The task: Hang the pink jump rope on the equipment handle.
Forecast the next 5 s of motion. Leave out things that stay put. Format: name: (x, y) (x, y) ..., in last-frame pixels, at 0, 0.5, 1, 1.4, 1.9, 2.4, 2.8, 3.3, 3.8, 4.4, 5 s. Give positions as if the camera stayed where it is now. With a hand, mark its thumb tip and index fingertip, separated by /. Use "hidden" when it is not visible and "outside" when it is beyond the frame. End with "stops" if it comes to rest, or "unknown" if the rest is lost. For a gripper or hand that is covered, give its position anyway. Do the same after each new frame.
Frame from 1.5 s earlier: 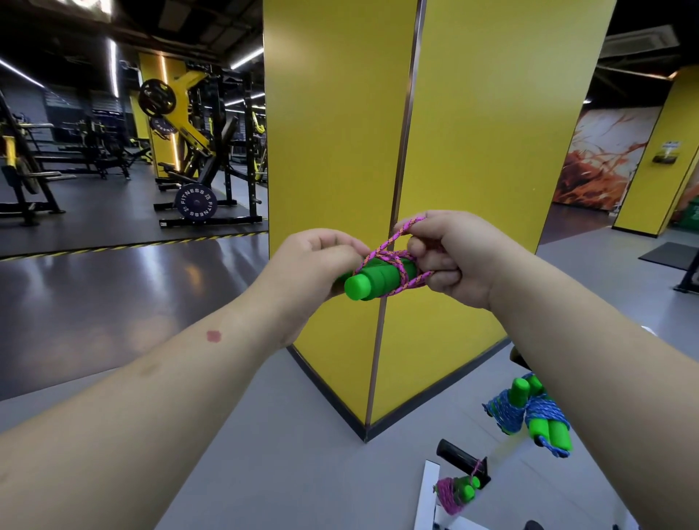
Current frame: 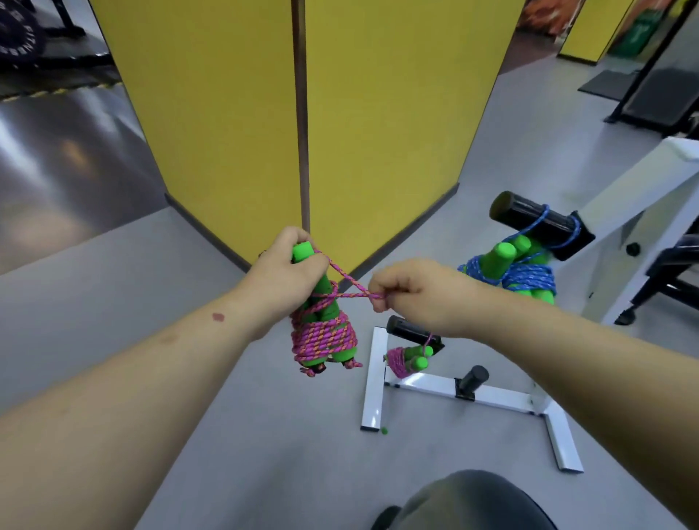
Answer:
pink jump rope with green handles: (321, 322) (337, 363) (371, 364) (377, 360) (380, 356) (375, 351) (382, 355) (396, 358) (398, 360) (403, 368) (392, 362)
left hand: (320, 258)/(318, 254) (373, 308)/(348, 313) (384, 323)/(365, 307) (378, 325)/(367, 310) (382, 323)/(372, 314) (386, 321)/(378, 311) (385, 326)/(393, 322) (384, 334)/(397, 323) (384, 340)/(398, 321) (399, 345)/(407, 331) (383, 340)/(394, 321)
right hand: (399, 295)/(381, 311) (393, 339)/(361, 323) (407, 349)/(391, 340) (400, 342)/(386, 336) (389, 328)/(390, 333) (392, 322)/(392, 326) (396, 317)/(394, 319) (399, 329)/(397, 313) (406, 332)/(395, 314) (421, 336)/(411, 321) (423, 335)/(414, 315)

